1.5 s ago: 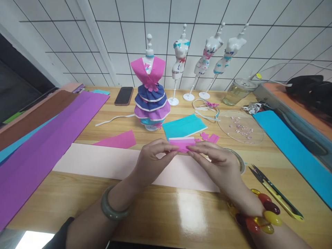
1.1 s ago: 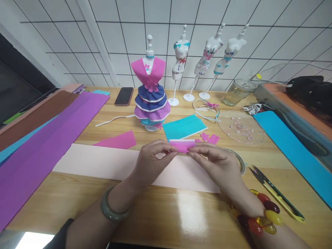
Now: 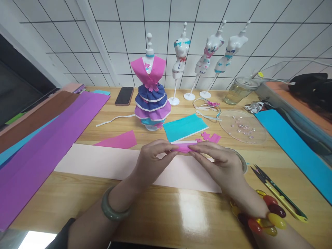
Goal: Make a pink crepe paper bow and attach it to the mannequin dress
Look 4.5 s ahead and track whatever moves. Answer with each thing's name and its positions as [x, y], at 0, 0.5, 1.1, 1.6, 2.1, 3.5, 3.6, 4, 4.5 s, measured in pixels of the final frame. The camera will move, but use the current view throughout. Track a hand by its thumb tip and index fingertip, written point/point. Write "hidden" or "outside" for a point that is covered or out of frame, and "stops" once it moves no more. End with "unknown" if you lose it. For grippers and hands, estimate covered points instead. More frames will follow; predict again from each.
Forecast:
pink crepe paper piece for the bow: [183, 147] [183, 148] [184, 150] [184, 151] [183, 149] [181, 154] [181, 155] [184, 158] [182, 156]
left hand: [177, 152]/[180, 149] [177, 153]/[179, 152] [178, 154]/[177, 148] [178, 154]/[179, 149] [177, 153]/[180, 147] [177, 157]/[182, 149] [176, 157]/[182, 154] [179, 157]/[181, 159] [177, 157]/[179, 159]
right hand: [195, 154]/[189, 149] [195, 154]/[191, 152] [193, 155]/[193, 150] [194, 156]/[190, 152] [195, 155]/[189, 149] [193, 159]/[185, 157] [191, 160]/[184, 159] [186, 164]/[181, 154] [187, 162]/[182, 153]

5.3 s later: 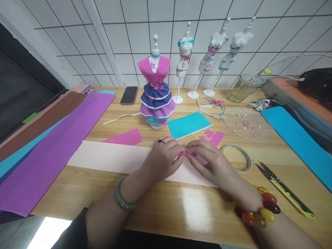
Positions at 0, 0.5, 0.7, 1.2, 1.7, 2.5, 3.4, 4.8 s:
pink crepe paper piece for the bow: [187, 154] [185, 149] [184, 150] [185, 150] [180, 146] [168, 136] [180, 152] [184, 145]
yellow and black thread snips: [285, 190] [285, 190] [285, 190] [275, 181] [290, 186] [189, 147] [194, 158] [202, 152]
left hand: [181, 154]/[182, 156] [180, 151]/[183, 153] [178, 151]/[182, 153] [179, 152]/[183, 153] [176, 150]/[179, 151] [165, 141]/[168, 142] [178, 153]/[181, 154] [181, 150]/[181, 136]
right hand: [191, 158]/[186, 153] [208, 142]/[203, 135] [220, 134]/[214, 127] [273, 184]/[272, 176] [299, 193]/[287, 179] [191, 142]/[184, 149] [190, 158]/[180, 149] [194, 150]/[188, 149]

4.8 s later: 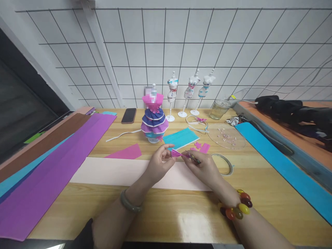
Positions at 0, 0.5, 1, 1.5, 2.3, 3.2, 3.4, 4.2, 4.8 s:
pink crepe paper piece for the bow: [178, 154] [176, 160] [176, 160] [171, 153] [171, 153] [175, 154] [175, 155] [174, 157] [175, 159]
yellow and black thread snips: [191, 158] [186, 163] [187, 163] [187, 151] [178, 160] stops
left hand: [176, 158]/[175, 147] [175, 162]/[179, 160] [174, 162]/[177, 162] [167, 155]/[170, 156] [168, 156]/[170, 156] [173, 153]/[169, 144] [176, 157]/[171, 146] [177, 159]/[172, 147] [178, 161]/[176, 148]
right hand: [185, 158]/[182, 157] [184, 164]/[179, 163] [183, 164]/[178, 163] [186, 155]/[185, 148] [183, 159]/[181, 145] [185, 158]/[178, 154] [184, 158]/[178, 155] [184, 159]/[178, 157] [182, 161]/[177, 159]

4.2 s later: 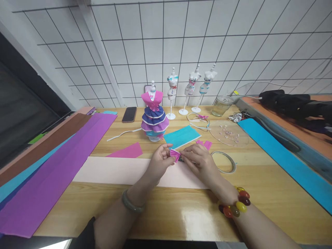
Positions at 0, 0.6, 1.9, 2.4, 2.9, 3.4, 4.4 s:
pink crepe paper piece for the bow: [175, 156] [176, 157] [175, 160] [176, 159] [177, 160] [169, 151] [171, 148]
left hand: [178, 157]/[173, 145] [178, 159]/[177, 146] [175, 160]/[176, 162] [175, 162]/[175, 164] [175, 161]/[174, 164] [169, 152]/[170, 154] [173, 151]/[172, 153]
right hand: [185, 157]/[179, 155] [183, 159]/[178, 157] [181, 160]/[178, 161] [181, 161]/[177, 162] [181, 161]/[177, 160] [199, 146]/[196, 149] [198, 150]/[198, 154]

